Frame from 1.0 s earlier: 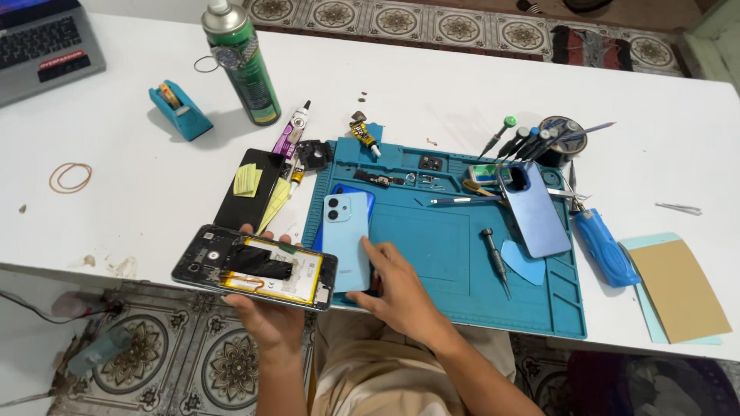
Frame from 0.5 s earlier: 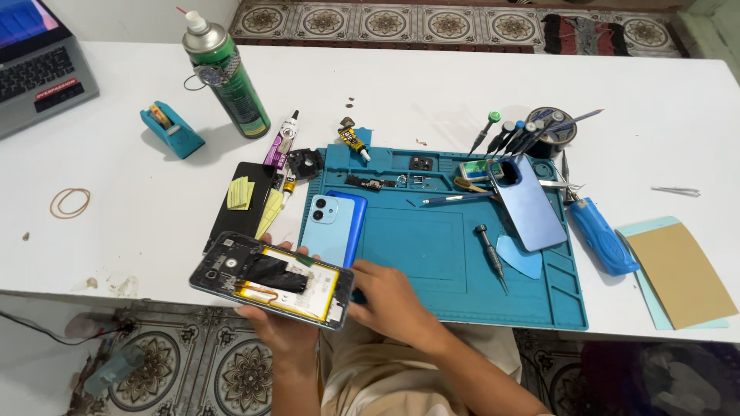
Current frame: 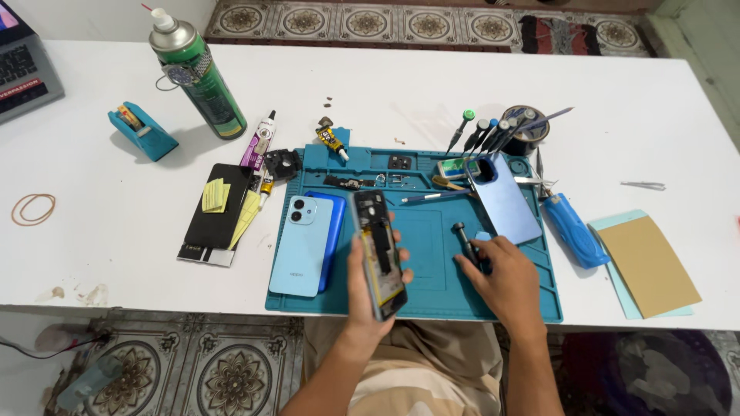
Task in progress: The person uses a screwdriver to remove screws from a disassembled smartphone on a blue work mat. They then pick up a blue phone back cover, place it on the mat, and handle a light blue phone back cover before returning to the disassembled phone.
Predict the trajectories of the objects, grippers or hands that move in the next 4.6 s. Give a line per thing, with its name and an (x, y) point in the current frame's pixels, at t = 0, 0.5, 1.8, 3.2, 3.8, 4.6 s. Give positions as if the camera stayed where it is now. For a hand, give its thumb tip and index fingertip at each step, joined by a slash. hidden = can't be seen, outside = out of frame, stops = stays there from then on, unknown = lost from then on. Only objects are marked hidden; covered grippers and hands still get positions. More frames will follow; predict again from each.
disassembled smartphone with exposed battery: (379, 254) (403, 248) (421, 268) (407, 260) (408, 263) (414, 267)
dark precision screwdriver: (469, 251) (516, 235) (457, 251) (472, 234) (467, 236) (474, 241)
left hand: (350, 242)/(386, 217) (371, 229)/(420, 215) (402, 304)/(377, 241) (450, 287)/(429, 237) (450, 291)/(430, 240) (467, 299)/(444, 239)
right hand: (459, 257)/(469, 239) (510, 242)/(511, 232) (460, 282)/(467, 244) (469, 242)/(487, 217) (457, 237)/(479, 217) (469, 246)/(486, 223)

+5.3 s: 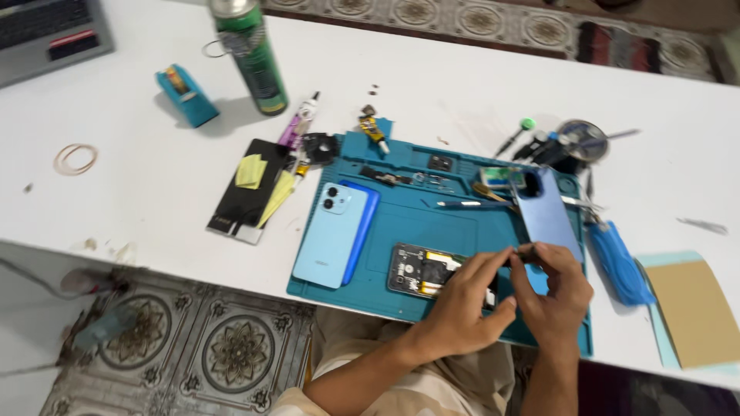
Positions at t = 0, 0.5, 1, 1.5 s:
disassembled smartphone with exposed battery: (442, 276) (442, 275) (439, 290) (436, 290)
dark precision screwdriver: (519, 252) (509, 253) (519, 274) (514, 274)
left hand: (510, 305)/(507, 248) (509, 303)/(494, 237) (515, 317)/(496, 256) (503, 311)/(488, 258)
right hand: (513, 260)/(538, 243) (511, 263)/(538, 242) (531, 267)/(541, 268) (521, 271)/(529, 268)

